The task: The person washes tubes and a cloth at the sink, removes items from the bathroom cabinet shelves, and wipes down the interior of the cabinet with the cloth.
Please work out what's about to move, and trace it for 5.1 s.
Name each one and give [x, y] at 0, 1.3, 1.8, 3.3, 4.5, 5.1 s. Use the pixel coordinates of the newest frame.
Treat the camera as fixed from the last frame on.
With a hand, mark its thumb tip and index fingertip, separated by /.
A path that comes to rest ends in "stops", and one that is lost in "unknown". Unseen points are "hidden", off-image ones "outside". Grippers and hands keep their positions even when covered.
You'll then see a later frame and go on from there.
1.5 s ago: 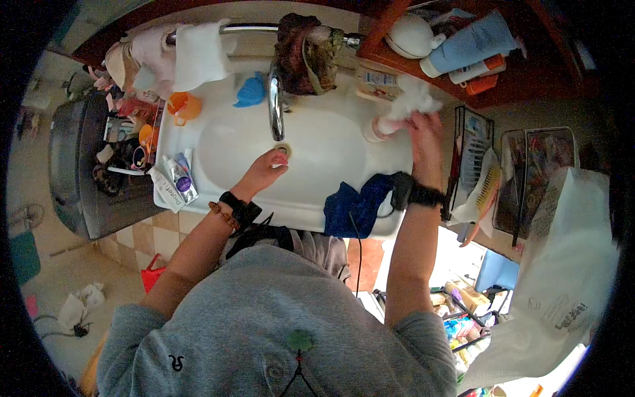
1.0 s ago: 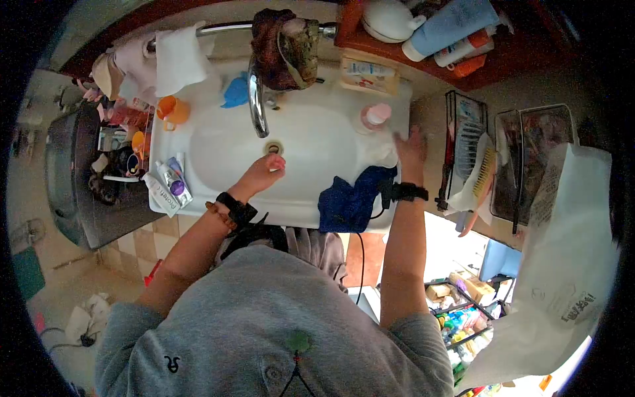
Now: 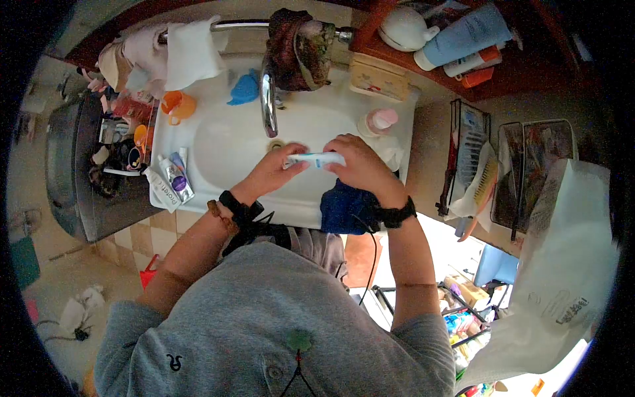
white tube with blue label: [316, 159] [272, 157] [261, 137] [255, 132] [270, 145] [259, 129]
left hand: [305, 162]/[306, 148] [277, 146]/[281, 149] [272, 141]/[273, 139] [264, 140]/[264, 140] [277, 145]/[282, 145] [265, 143]/[269, 141]
right hand: [329, 169]/[329, 155] [289, 158]/[290, 157] [277, 109]/[283, 88] [282, 130]/[279, 140] [270, 117]/[272, 123] [274, 129]/[267, 142]

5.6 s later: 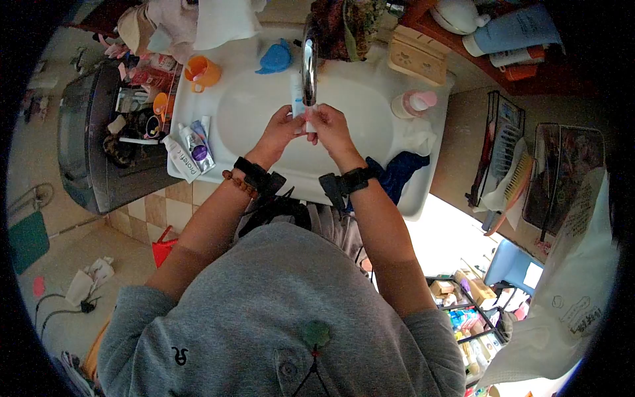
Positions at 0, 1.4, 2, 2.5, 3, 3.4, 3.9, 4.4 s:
white tube with blue label: [298, 100] [176, 151] [188, 149] stops
small white tube with red mark: [311, 122] [318, 128] [328, 138] [341, 135] [348, 139] [345, 141] [350, 141] [351, 143]
left hand: [304, 115]/[306, 113] [197, 160]/[184, 160] [327, 138]/[335, 139] [340, 146]/[337, 145] [344, 158]/[339, 146] [346, 156]/[335, 146] [346, 155]/[342, 147] [347, 157]/[347, 152]
right hand: [307, 113]/[305, 118] [314, 136]/[319, 142] [332, 143]/[320, 147] [330, 153]/[326, 160] [349, 148]/[351, 143] [348, 148]/[350, 143] [351, 149]/[358, 143] [343, 159]/[345, 147]

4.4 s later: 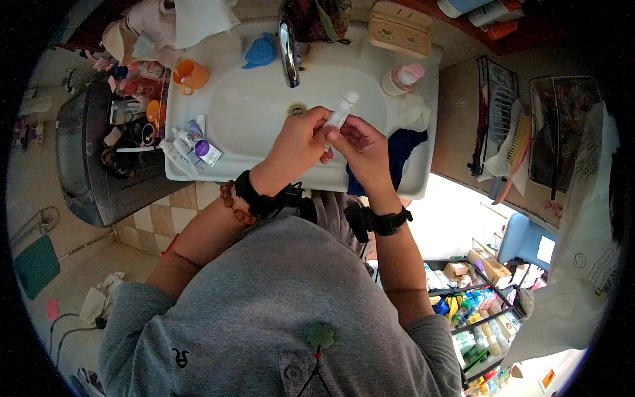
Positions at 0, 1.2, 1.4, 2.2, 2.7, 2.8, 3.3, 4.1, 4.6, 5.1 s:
dark blue cloth: [399, 155] [399, 155] [399, 155] [399, 155] [399, 155] [399, 155] [368, 168] [362, 131] [355, 133] [387, 172]
small white tube with red mark: [338, 117] [345, 121] [346, 119] [349, 132] [347, 131] [350, 131] [341, 124] [348, 136] [347, 130] [345, 124]
left hand: [335, 132]/[335, 127] [325, 130]/[325, 128] [324, 133]/[323, 133] [346, 139]/[347, 140] [343, 140]/[343, 134] [340, 140]/[340, 134] [336, 133]/[339, 135] [350, 145]/[350, 140] [334, 132]/[337, 122] [340, 134]/[341, 138]
right hand: [331, 133]/[333, 122] [330, 127]/[336, 134] [331, 131]/[339, 136] [361, 125]/[366, 115] [356, 122]/[358, 121] [357, 116]/[356, 120] [385, 120]/[393, 120] [364, 113]/[365, 112] [351, 122]/[361, 104] [374, 133]/[388, 122]

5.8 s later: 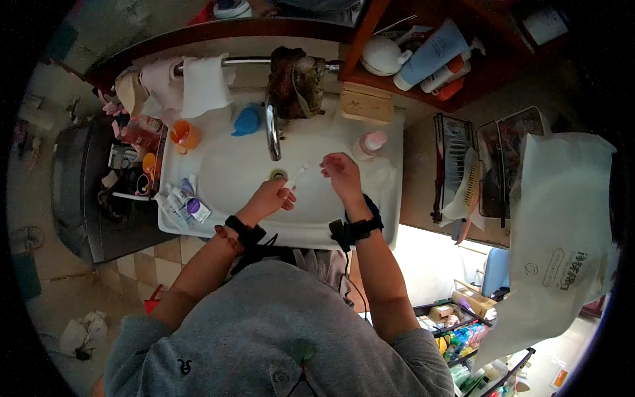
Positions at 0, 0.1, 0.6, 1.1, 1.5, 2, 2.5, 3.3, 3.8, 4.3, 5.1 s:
dark blue cloth: [371, 210] [371, 210] [371, 210] [371, 210] [371, 210] [371, 210] [371, 210] [369, 208] [395, 153] [359, 97] [367, 106]
small white tube with red mark: [296, 178] [282, 179] [277, 171] [277, 170] [276, 169] [263, 172] [264, 177] [327, 187] hidden hidden hidden
left hand: [289, 189]/[292, 190] [281, 186]/[285, 183] [277, 169]/[281, 171] [284, 168]/[287, 171] [278, 168]/[283, 168] [266, 179]/[267, 185] [262, 180]/[264, 189] [331, 191]/[327, 190] [373, 170]/[374, 166] [344, 133]/[339, 110] [347, 139]/[342, 108]
right hand: [323, 162]/[324, 160] [320, 156]/[323, 152] [274, 149]/[272, 142] [275, 151]/[272, 163] [278, 135]/[276, 160] [270, 139]/[275, 133] [278, 132]/[281, 121] [389, 211]/[387, 204] [415, 151]/[414, 141] [347, 103]/[361, 91] [346, 101]/[356, 89]

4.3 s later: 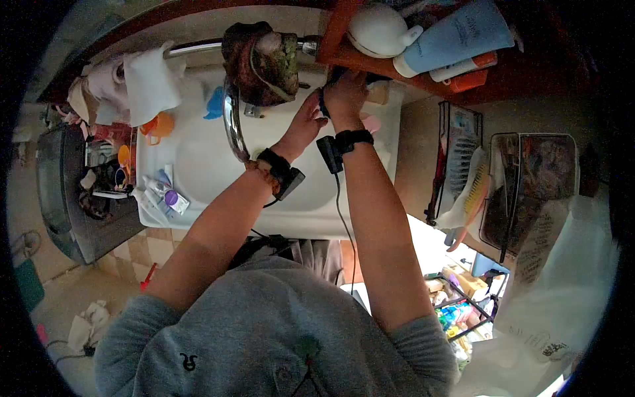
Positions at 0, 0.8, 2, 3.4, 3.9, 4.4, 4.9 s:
dark blue cloth: [347, 79] [358, 89] [348, 103] [245, 179] [255, 174] [250, 178] [251, 171]
left hand: [330, 116]/[324, 88] [333, 124]/[328, 86] [339, 139]/[320, 94] [241, 161]/[252, 162] [242, 155]/[255, 157] [262, 194]/[264, 169] [264, 184]/[255, 155]
right hand: [334, 80]/[352, 66] [334, 78]/[346, 63] [348, 100]/[349, 87] [254, 183]/[243, 175] [260, 163]/[265, 150] [241, 170]/[248, 152] [244, 158]/[252, 150]

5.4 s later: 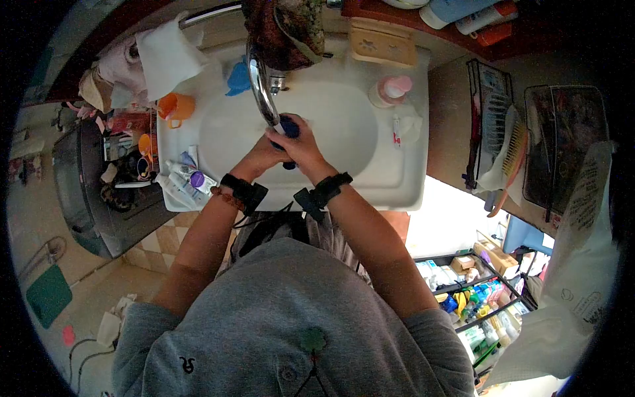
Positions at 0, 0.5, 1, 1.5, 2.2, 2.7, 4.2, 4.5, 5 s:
dark blue cloth: [287, 134] [285, 132] [287, 128] [281, 132] [289, 130] [277, 141] [308, 157] [300, 159] [289, 154]
left hand: [299, 153]/[296, 130] [296, 152]/[280, 119] [300, 144]/[296, 128] [290, 150]/[286, 127] [302, 150]/[294, 132] [289, 151]/[289, 130] [318, 171]/[316, 161] [312, 168]/[304, 162] [295, 173]/[296, 167]
right hand: [269, 132]/[279, 119] [274, 129]/[282, 123] [273, 125]/[284, 117] [284, 120]/[285, 109] [280, 120]/[287, 122] [277, 118]/[280, 109] [290, 143]/[298, 141] [292, 145]/[299, 144] [277, 149]/[290, 140]

